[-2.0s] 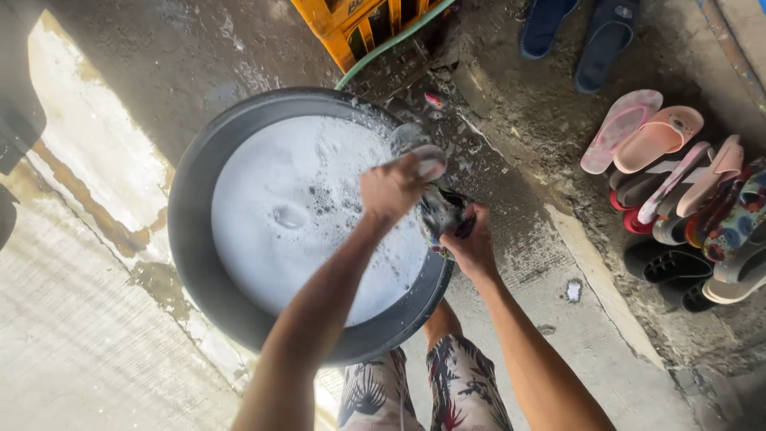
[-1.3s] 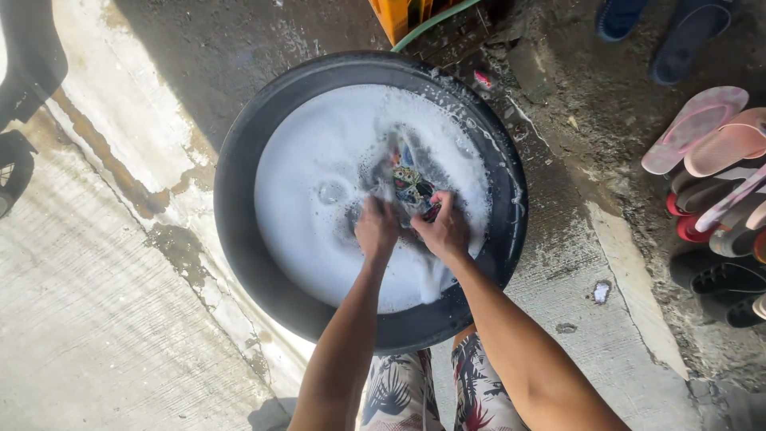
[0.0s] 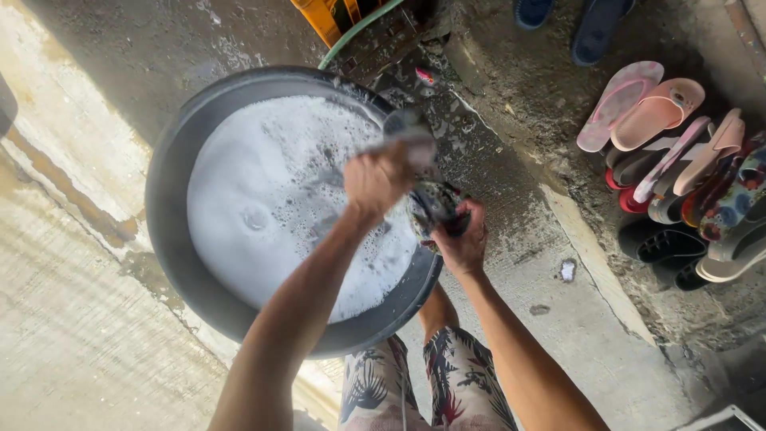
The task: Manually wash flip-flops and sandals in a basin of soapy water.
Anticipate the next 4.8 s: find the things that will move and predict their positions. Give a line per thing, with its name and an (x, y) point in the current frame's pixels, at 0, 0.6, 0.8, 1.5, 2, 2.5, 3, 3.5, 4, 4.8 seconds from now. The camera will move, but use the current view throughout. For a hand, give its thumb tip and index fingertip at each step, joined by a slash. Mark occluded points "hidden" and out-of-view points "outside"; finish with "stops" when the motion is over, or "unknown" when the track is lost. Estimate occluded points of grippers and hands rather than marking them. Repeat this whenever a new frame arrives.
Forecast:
colorful patterned slide sandal: (426, 188) (415, 189) (411, 181) (417, 191) (410, 180) (440, 160) (425, 169) (433, 159) (435, 155) (426, 161)
white scrub brush: (405, 150) (389, 154) (404, 188) (391, 168) (380, 156) (334, 202) (380, 195) (413, 187) (416, 163) (404, 171)
left hand: (394, 157)/(398, 153) (395, 157)/(386, 151) (401, 177)/(416, 173) (394, 155)/(409, 158) (397, 156)/(378, 177) (346, 202)/(342, 214) (391, 200)/(383, 218) (417, 188)/(416, 182) (421, 167)/(413, 163) (416, 180)/(408, 185)
right hand: (435, 223)/(460, 207) (428, 224)/(448, 203) (419, 226)/(449, 201) (425, 225)/(455, 201) (409, 238)/(429, 216) (445, 198)/(452, 199) (431, 192)/(440, 200) (440, 186)/(442, 194) (434, 190)/(439, 194) (431, 189)/(436, 198)

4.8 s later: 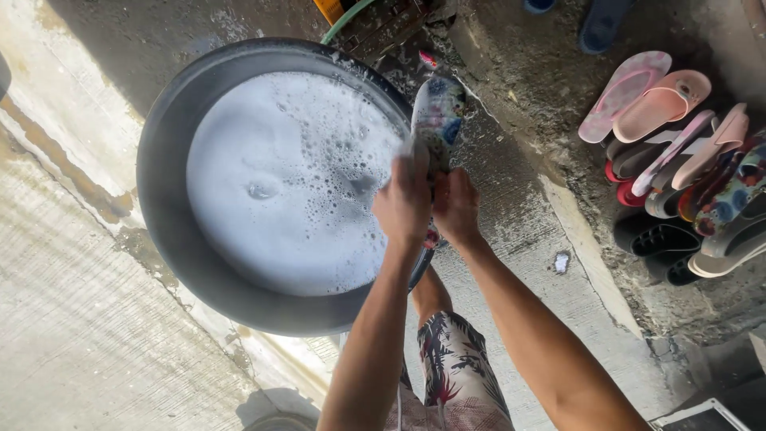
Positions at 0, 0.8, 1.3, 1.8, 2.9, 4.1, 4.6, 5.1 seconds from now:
colorful patterned slide sandal: (438, 146) (433, 155) (435, 168) (428, 187) (447, 205) (438, 209) (439, 208) (446, 205)
white scrub brush: (414, 156) (412, 203) (417, 107) (397, 134) (441, 192) (440, 186) (445, 159) (441, 179)
left hand: (426, 166)/(418, 170) (424, 204)/(415, 213) (429, 108)/(414, 112) (396, 126)/(391, 131) (462, 191)/(473, 188) (434, 176)/(452, 164) (460, 133)/(447, 163) (446, 186)/(441, 183)
right hand: (441, 176)/(446, 186) (437, 179)/(441, 182) (433, 186)/(439, 192) (437, 203)/(435, 192) (430, 206)/(453, 201) (418, 215)/(454, 196) (413, 211)/(452, 203) (426, 216)/(462, 196)

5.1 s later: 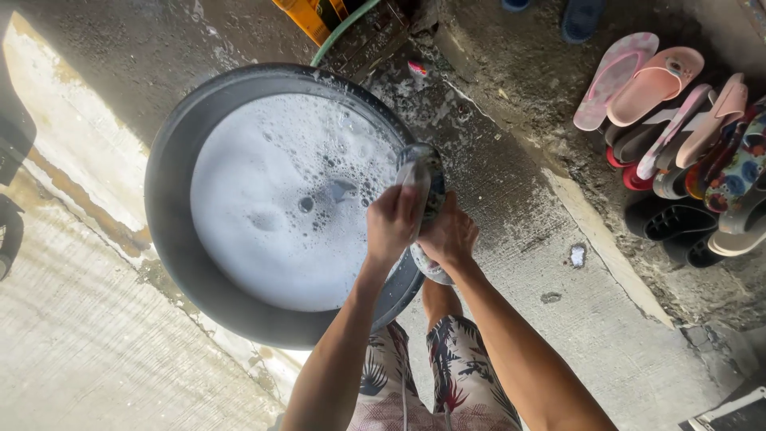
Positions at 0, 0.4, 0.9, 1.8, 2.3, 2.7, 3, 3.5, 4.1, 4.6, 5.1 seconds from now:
colorful patterned slide sandal: (429, 210) (426, 211) (429, 221) (430, 218) (423, 225) (426, 215) (426, 213) (425, 215) (422, 215) (414, 219) (415, 219)
white scrub brush: (413, 186) (404, 188) (434, 148) (415, 218) (449, 196) (444, 164) (416, 162) (391, 149) (414, 127) (416, 196) (413, 193)
left hand: (418, 191)/(414, 189) (402, 190)/(405, 193) (431, 151)/(435, 157) (425, 208)/(436, 192) (452, 196)/(465, 186) (442, 170)/(450, 163) (421, 157)/(428, 161) (377, 138)/(392, 143) (426, 141)/(418, 128) (422, 184)/(425, 186) (426, 194)/(433, 184)
right hand: (410, 223)/(444, 199) (412, 226)/(441, 203) (410, 229)/(439, 217) (409, 234)/(443, 204) (404, 225)/(437, 205) (404, 230)/(441, 210) (410, 232)/(441, 199) (409, 233)/(436, 199) (405, 236)/(439, 210) (396, 224)/(436, 212) (400, 229)/(438, 217)

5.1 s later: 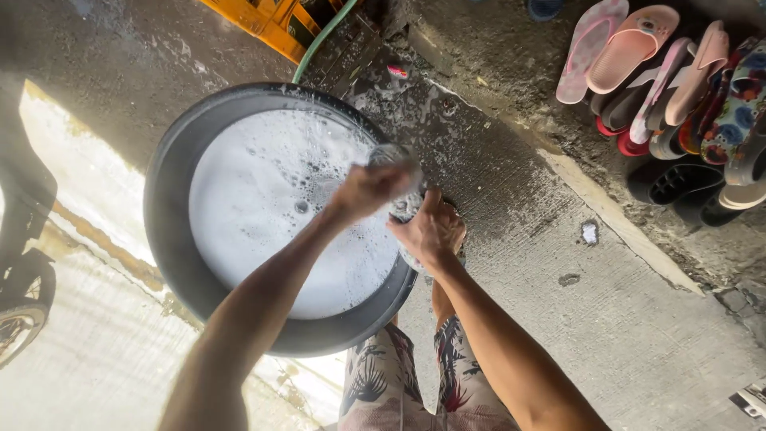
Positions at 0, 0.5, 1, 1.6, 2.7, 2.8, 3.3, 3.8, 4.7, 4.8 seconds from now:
colorful patterned slide sandal: (406, 207) (378, 208) (356, 221) (390, 195) (465, 208) (460, 208) (455, 210) (427, 207) (398, 151) (403, 141)
white scrub brush: (395, 177) (305, 159) (282, 221) (345, 172) (390, 184) (359, 210) (370, 173) (382, 173) (357, 194) (350, 178)
left hand: (408, 177)/(414, 166) (299, 152)/(309, 156) (273, 218)/(289, 223) (368, 185)/(361, 179) (395, 192)/(401, 185) (375, 207)/(380, 196) (344, 149)/(365, 178) (354, 148)/(380, 173) (347, 194)/(367, 206) (343, 179)/(358, 206)
right hand: (392, 219)/(428, 203) (363, 228)/(397, 197) (333, 221)/(366, 204) (364, 210)/(413, 184) (411, 224)/(445, 192) (408, 217)/(441, 193) (409, 219)/(432, 191) (423, 160)/(421, 175) (426, 113)/(407, 140) (435, 111)/(409, 142)

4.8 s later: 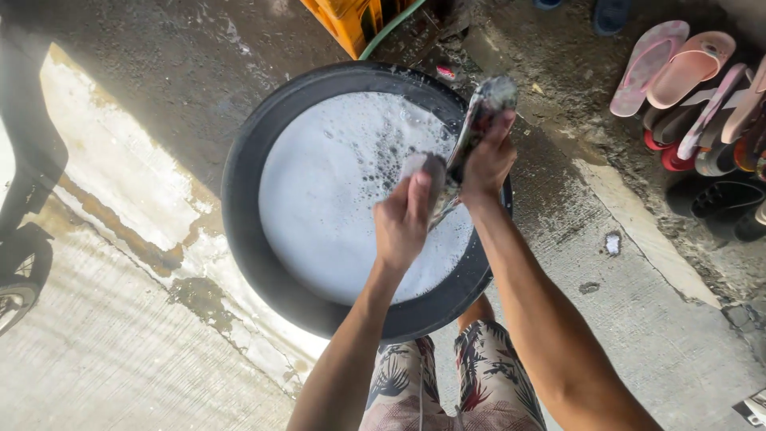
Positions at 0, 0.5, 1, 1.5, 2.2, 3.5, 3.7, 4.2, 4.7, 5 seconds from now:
colorful patterned slide sandal: (470, 144) (464, 167) (414, 204) (430, 213) (511, 181) (400, 201) (405, 191) (410, 179) (408, 195) (414, 190)
white scrub brush: (421, 176) (360, 225) (369, 196) (406, 185) (485, 206) (362, 198) (360, 186) (363, 170) (363, 152) (366, 157)
left hand: (418, 177)/(424, 205) (368, 224)/(373, 241) (406, 216)/(384, 206) (396, 179)/(400, 213) (480, 197)/(483, 204) (388, 195)/(384, 186) (392, 189)/(388, 183) (397, 170)/(396, 163) (397, 139)/(390, 166) (397, 146)/(397, 166)
right hand: (511, 117)/(475, 145) (522, 130)/(483, 135) (452, 160)/(433, 147) (473, 146)/(456, 181) (548, 133)/(514, 145) (421, 183)/(423, 172) (424, 164)/(421, 159) (443, 151)/(432, 154) (435, 139)/(433, 150) (433, 140)/(442, 148)

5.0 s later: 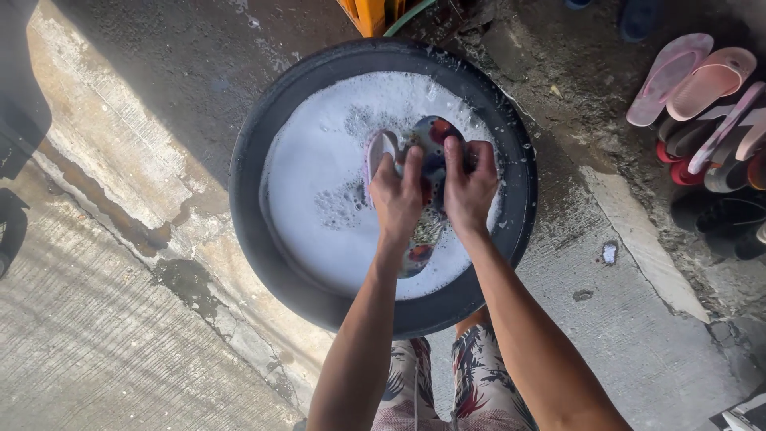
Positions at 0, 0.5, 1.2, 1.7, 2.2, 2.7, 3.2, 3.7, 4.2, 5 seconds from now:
colorful patterned slide sandal: (427, 194) (517, 181) (556, 204) (555, 213) (548, 216) (541, 210) (543, 213) (551, 215) (539, 205) (540, 209)
white scrub brush: (379, 158) (415, 184) (506, 184) (536, 143) (510, 186) (474, 214) (411, 214) (535, 133) (449, 185) (472, 166)
left hand: (413, 148)/(411, 168) (425, 180)/(444, 183) (511, 170)/(509, 178) (541, 147)/(537, 134) (508, 187)/(509, 175) (483, 207)/(479, 199) (419, 200)/(418, 198) (529, 155)/(514, 180) (466, 179)/(463, 179) (479, 159)/(473, 160)
right hand: (450, 143)/(457, 151) (483, 204)/(552, 133) (513, 226)/(541, 157) (504, 224)/(529, 170) (503, 228)/(527, 172) (506, 227)/(537, 169) (510, 225)/(540, 169) (509, 224)/(535, 169) (509, 220)/(538, 167) (506, 215)/(540, 165)

